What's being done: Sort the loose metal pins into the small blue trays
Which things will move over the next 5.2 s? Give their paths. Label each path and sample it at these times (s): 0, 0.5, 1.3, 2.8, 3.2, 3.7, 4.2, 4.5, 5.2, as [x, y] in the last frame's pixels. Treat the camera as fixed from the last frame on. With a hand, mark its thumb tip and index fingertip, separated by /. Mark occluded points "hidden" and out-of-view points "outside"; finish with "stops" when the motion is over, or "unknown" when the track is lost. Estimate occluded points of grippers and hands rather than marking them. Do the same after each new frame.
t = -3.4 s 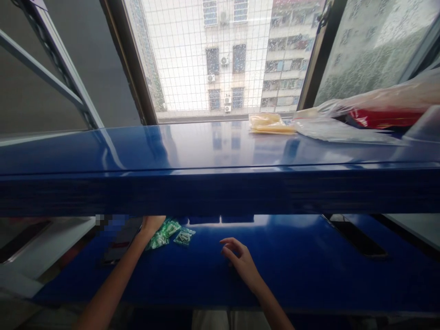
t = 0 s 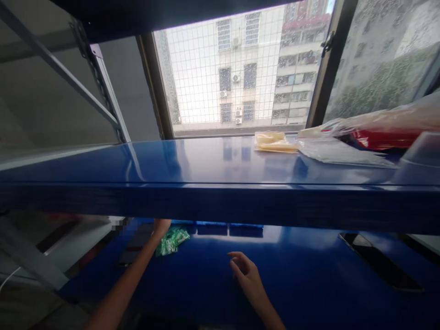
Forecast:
left hand: [171, 212]/[173, 207] [175, 215]/[177, 211] [195, 247]/[186, 231] [220, 263]/[220, 258] [224, 261]/[226, 260] unknown

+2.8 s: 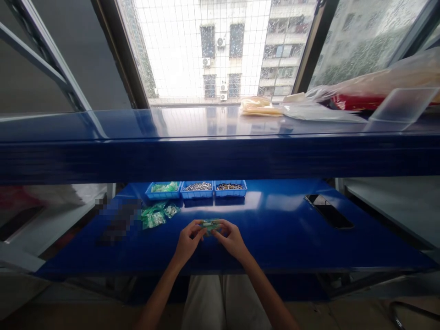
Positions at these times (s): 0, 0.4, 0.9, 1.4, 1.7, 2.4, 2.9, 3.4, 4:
small green plastic packet: [170, 211] [170, 211] [170, 211] [170, 211] [170, 211] [171, 212] [204, 221] [205, 215] [212, 218]
right hand: [213, 230]/[211, 225] [218, 228]/[216, 227] [219, 222]/[215, 220] [218, 219]/[215, 216] [218, 220]/[214, 218] [218, 223]/[213, 223] [219, 223]/[214, 222] [221, 221]/[218, 216] [215, 226]/[216, 224]

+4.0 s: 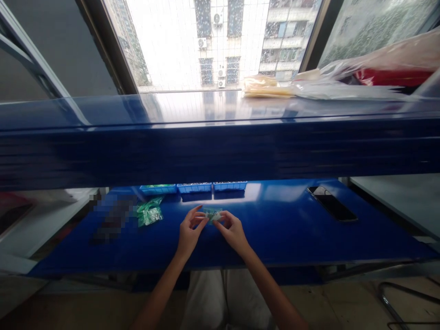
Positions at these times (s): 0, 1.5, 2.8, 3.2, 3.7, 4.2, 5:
small green plastic packet: [212, 214] [216, 218] [166, 182] hidden hidden hidden hidden
small green plastic packet: [152, 215] [152, 215] hidden hidden hidden [164, 217] [203, 224]
left hand: [207, 219]/[202, 208] [215, 225]/[215, 222] [170, 181]/[170, 180] [172, 183]/[172, 181] [174, 188]/[173, 183] [170, 225]/[173, 216] [203, 233]/[205, 219]

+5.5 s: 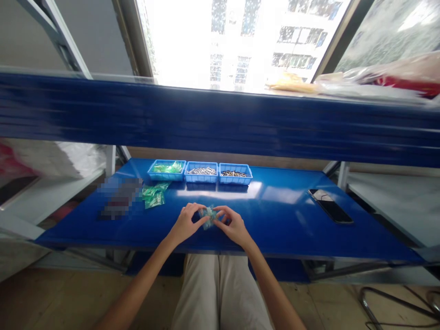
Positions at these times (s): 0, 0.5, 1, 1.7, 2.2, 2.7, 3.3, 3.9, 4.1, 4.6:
small green plastic packet: [155, 200] [155, 200] [155, 200] [155, 200] [155, 200] [155, 200] [155, 200] [155, 200] [155, 200] [164, 204]
left hand: [207, 216]/[206, 209] [210, 216]/[205, 219] [214, 221]/[214, 220] [152, 162]/[150, 164] [153, 167]/[150, 162] [158, 167]/[157, 165] [159, 173]/[157, 172] [169, 173]/[166, 172] [162, 175]/[157, 169] [167, 204]/[166, 195]

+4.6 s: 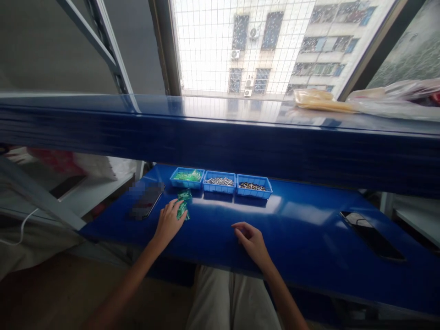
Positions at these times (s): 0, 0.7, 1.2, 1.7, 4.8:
small green plastic packet: [183, 211] [225, 213] [232, 216] [232, 220] hidden
left hand: [186, 211]/[185, 202] [224, 221]/[223, 212] [221, 212]/[222, 212] [229, 220]/[226, 219] [171, 174]/[171, 176]
right hand: [235, 229]/[232, 228] [242, 225]/[238, 221] [236, 224]/[236, 213] [239, 225]/[237, 219] [239, 222]/[233, 220]

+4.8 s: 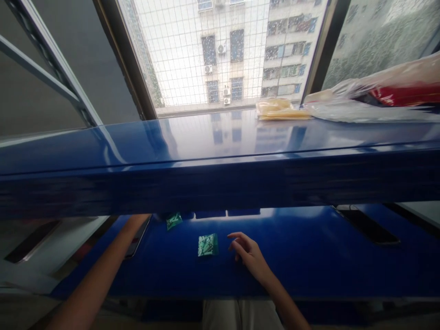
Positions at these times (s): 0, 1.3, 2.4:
small green plastic packet: [208, 245] [208, 245] [227, 240]
left hand: [157, 200]/[158, 202] [178, 204]/[171, 196] [227, 246]/[217, 228]

